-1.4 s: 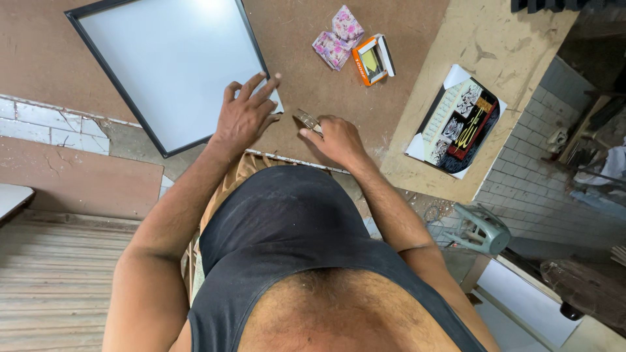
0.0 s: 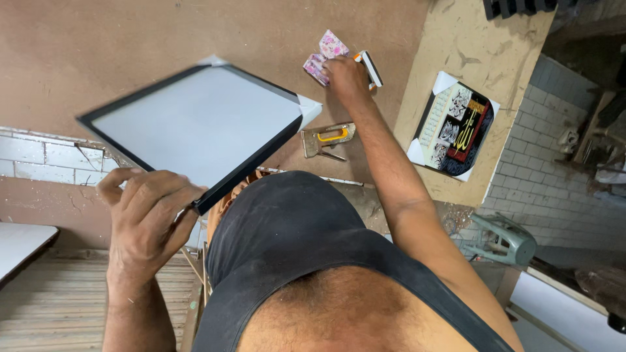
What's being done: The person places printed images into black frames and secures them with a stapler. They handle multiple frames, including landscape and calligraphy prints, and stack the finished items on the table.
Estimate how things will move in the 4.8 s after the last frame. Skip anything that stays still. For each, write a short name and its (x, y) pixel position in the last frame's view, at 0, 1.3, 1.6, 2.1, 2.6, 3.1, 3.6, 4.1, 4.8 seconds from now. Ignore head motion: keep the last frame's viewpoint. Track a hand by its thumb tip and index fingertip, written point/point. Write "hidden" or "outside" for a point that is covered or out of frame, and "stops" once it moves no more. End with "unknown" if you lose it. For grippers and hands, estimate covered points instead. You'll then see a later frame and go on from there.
black frame with purple calligraphy print: (201, 132) (135, 143) (152, 142) (133, 125) (177, 107) (185, 109) (193, 102) (171, 102) (177, 131)
metal staple gun with yellow trim: (327, 140) (327, 140) (327, 140) (327, 140) (303, 148) (281, 146) (276, 161) (292, 163) (292, 163)
white paper corner protector: (309, 110) hidden hidden hidden (222, 40) (221, 35) (220, 30) (206, 22) hidden
white paper corner protector: hidden (260, 111) (282, 146) (260, 113) (268, 130) (272, 128) (269, 134) (274, 125) (293, 129)
left hand: (197, 206)/(194, 198) (262, 142)/(249, 122) (273, 165)/(263, 131) (255, 134)/(247, 106) (268, 144)/(267, 136) (275, 148)/(267, 140) (259, 160)/(254, 134) (165, 192)/(159, 182) (229, 135)/(197, 91)
right hand: (323, 71)/(329, 70) (294, 129)/(304, 110) (287, 125)/(284, 124) (314, 112)/(325, 110) (309, 161)/(316, 149) (282, 154)/(299, 153) (288, 156)/(309, 151) (303, 83)/(316, 66) (335, 102)/(341, 89)

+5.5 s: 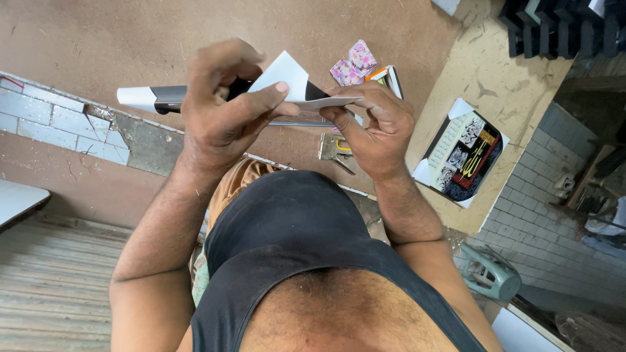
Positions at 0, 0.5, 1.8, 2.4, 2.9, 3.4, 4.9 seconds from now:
black frame with purple calligraphy print: (249, 103) (272, 123) (205, 77) (217, 67) (332, 105) (449, 147) (480, 162)
metal staple gun with yellow trim: (335, 149) hidden (304, 134) (323, 134) (356, 141) hidden (384, 146)
white paper corner protector: hidden hidden (129, 31) (142, 24) (274, 116) (379, 189) (428, 176)
white paper corner protector: hidden hidden hidden (269, 1) (388, 120) (481, 213) (495, 208)
white paper corner protector: (293, 84) (309, 137) (290, 117) (295, 114) (433, 71) (509, 119) (524, 148)
left hand: (294, 115)/(279, 93) (306, 155)/(308, 103) (290, 133)/(285, 124) (276, 139)/(273, 117) (270, 137)/(251, 119) (401, 140)/(396, 124) (423, 186)/(421, 174)
right hand: (325, 109)/(333, 92) (304, 115)/(295, 124) (299, 141)/(316, 142) (312, 142)/(332, 134) (378, 142)/(385, 135) (463, 184)/(451, 174) (467, 208)/(475, 208)

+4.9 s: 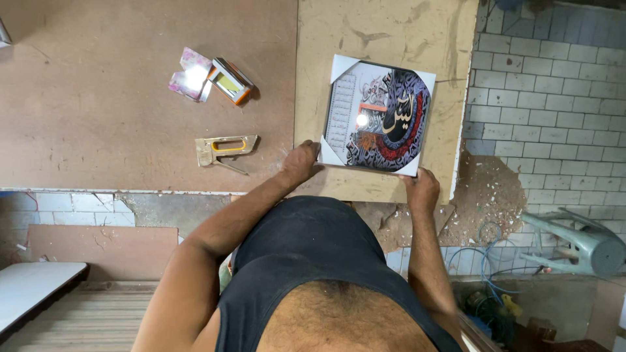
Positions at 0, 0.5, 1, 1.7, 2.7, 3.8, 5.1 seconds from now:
black frame with purple calligraphy print: (378, 117) (364, 108) (364, 108) (364, 108) (364, 108) (458, 126) (485, 140)
black frame with red and gold calligraphy print: hidden hidden hidden outside outside (240, 53) (288, 89)
white paper corner protector: (329, 154) (323, 145) (323, 145) (323, 145) (323, 145) (431, 186) (423, 196)
white paper corner protector: (410, 168) (398, 162) (398, 162) (398, 162) (398, 162) (520, 150) (539, 197)
white paper corner protector: (427, 80) (413, 71) (413, 71) (413, 71) (413, 71) hidden (543, 90)
left hand: (322, 167)/(314, 154) outside outside outside outside (154, 2)/outside (236, 31)/(241, 26)
right hand: (401, 176)/(412, 173) (373, 201)/(397, 204) (334, 212)/(350, 214) (264, 104)/(272, 91) (205, 77)/(207, 64) (463, 173)/(463, 160) (453, 199)/(480, 182)

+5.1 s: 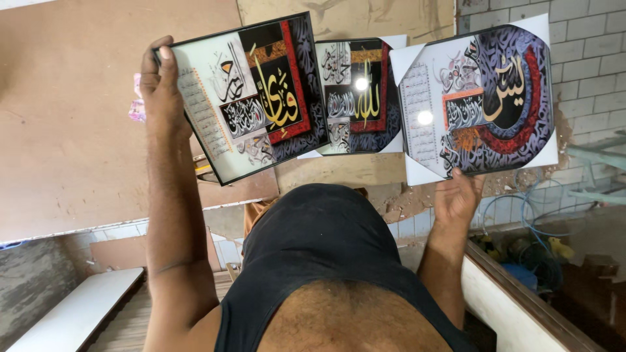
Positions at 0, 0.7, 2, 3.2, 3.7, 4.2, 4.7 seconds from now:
black frame with purple calligraphy print: (476, 101) (451, 92) (387, 71) stops
black frame with red and gold calligraphy print: (245, 96) (208, 87) (56, 162) outside outside outside (25, 229)
white paper corner protector: (420, 173) (394, 162) (368, 115) hidden hidden hidden hidden
white paper corner protector: (548, 154) (522, 143) (450, 109) hidden hidden hidden hidden
white paper corner protector: (537, 26) hidden outside hidden hidden hidden hidden
white paper corner protector: hidden hidden hidden (50, 125) (39, 189) (54, 207) (68, 213)
left hand: (163, 51)/(170, 40) (115, 58)/(119, 45) (5, 210)/outside (30, 213)/outside (13, 208)/outside (47, 228)/(7, 222) (65, 224)/(40, 203)
right hand: (451, 172)/(479, 147) (426, 162)/(451, 137) (404, 109)/(411, 123) (73, 150)/(83, 126) (102, 179)/(102, 162) (91, 205)/(78, 184) (118, 159)/(142, 162)

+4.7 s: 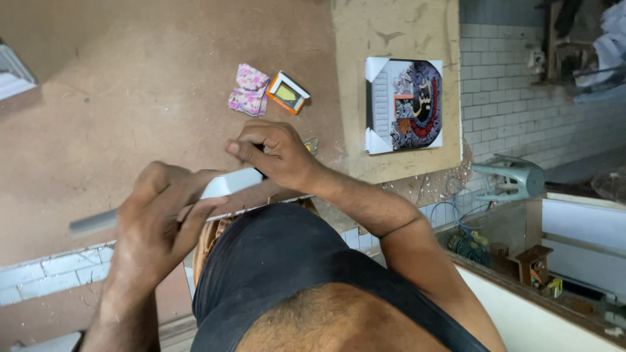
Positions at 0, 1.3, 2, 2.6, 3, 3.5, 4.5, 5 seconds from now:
black frame with red and gold calligraphy print: (186, 200) (124, 185) (131, 170) (137, 231) (78, 242) (72, 250) (96, 208) (109, 190)
metal staple gun with yellow trim: (309, 148) (228, 179) (254, 181) (254, 181) (254, 181) (254, 181) (258, 174) (252, 177)
white paper corner protector: (233, 183) (219, 167) (225, 166) (205, 180) hidden hidden (132, 122) (116, 109)
white paper corner protector: hidden hidden hidden (230, 82) (181, 152) (140, 180) (194, 182) (212, 174)
left hand: (219, 197)/(215, 170) (227, 181)/(219, 178) (158, 241)/(148, 243) (130, 245)/(97, 232) (179, 200)/(113, 170) (158, 206)/(121, 214) (204, 201)/(187, 187) (221, 187)/(213, 178)
right hand: (236, 146)/(250, 152) (238, 183)/(255, 176) (245, 127)/(254, 106) (251, 85)/(252, 84) (217, 156)/(221, 136) (207, 173)/(200, 159) (259, 181)/(261, 161) (260, 183)/(272, 174)

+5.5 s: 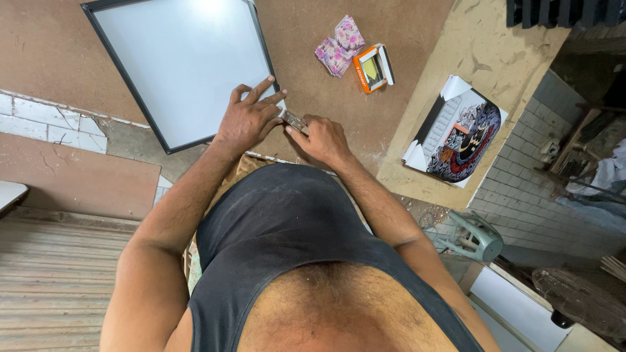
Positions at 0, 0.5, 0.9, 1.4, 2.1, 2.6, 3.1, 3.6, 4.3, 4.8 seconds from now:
black frame with red and gold calligraphy print: (183, 66) (193, 56) (205, 66) (234, 104) (192, 101) (211, 115) (214, 100) (191, 57) (190, 69) (190, 59)
metal staple gun with yellow trim: (294, 121) (331, 125) (340, 139) (340, 139) (340, 139) (340, 139) (340, 139) (322, 135) (300, 129) (317, 130)
white paper corner protector: outside outside outside hidden hidden hidden hidden (103, 13) (102, 18) (101, 6)
white paper corner protector: (281, 102) (283, 103) (313, 94) (352, 117) hidden hidden (352, 91) outside outside outside
white paper corner protector: hidden hidden hidden (377, 17) (304, 90) (301, 123) (290, 99) (284, 109) stops
left hand: (281, 123)/(274, 114) (221, 145)/(204, 132) (188, 160)/(178, 150) (260, 111)/(258, 73) (296, 103)/(267, 86) (298, 141)/(278, 106) (281, 122)/(279, 88) (286, 122)/(280, 114) (284, 130)/(277, 117) (259, 136)/(255, 112)
right hand: (289, 130)/(305, 131) (310, 129)/(332, 122) (330, 60)/(339, 58) (410, 40)/(404, 36) (326, 100)/(336, 83) (302, 97)/(303, 104) (331, 88)/(334, 89) (320, 150)/(328, 133) (292, 137)/(310, 140) (301, 137)/(322, 135)

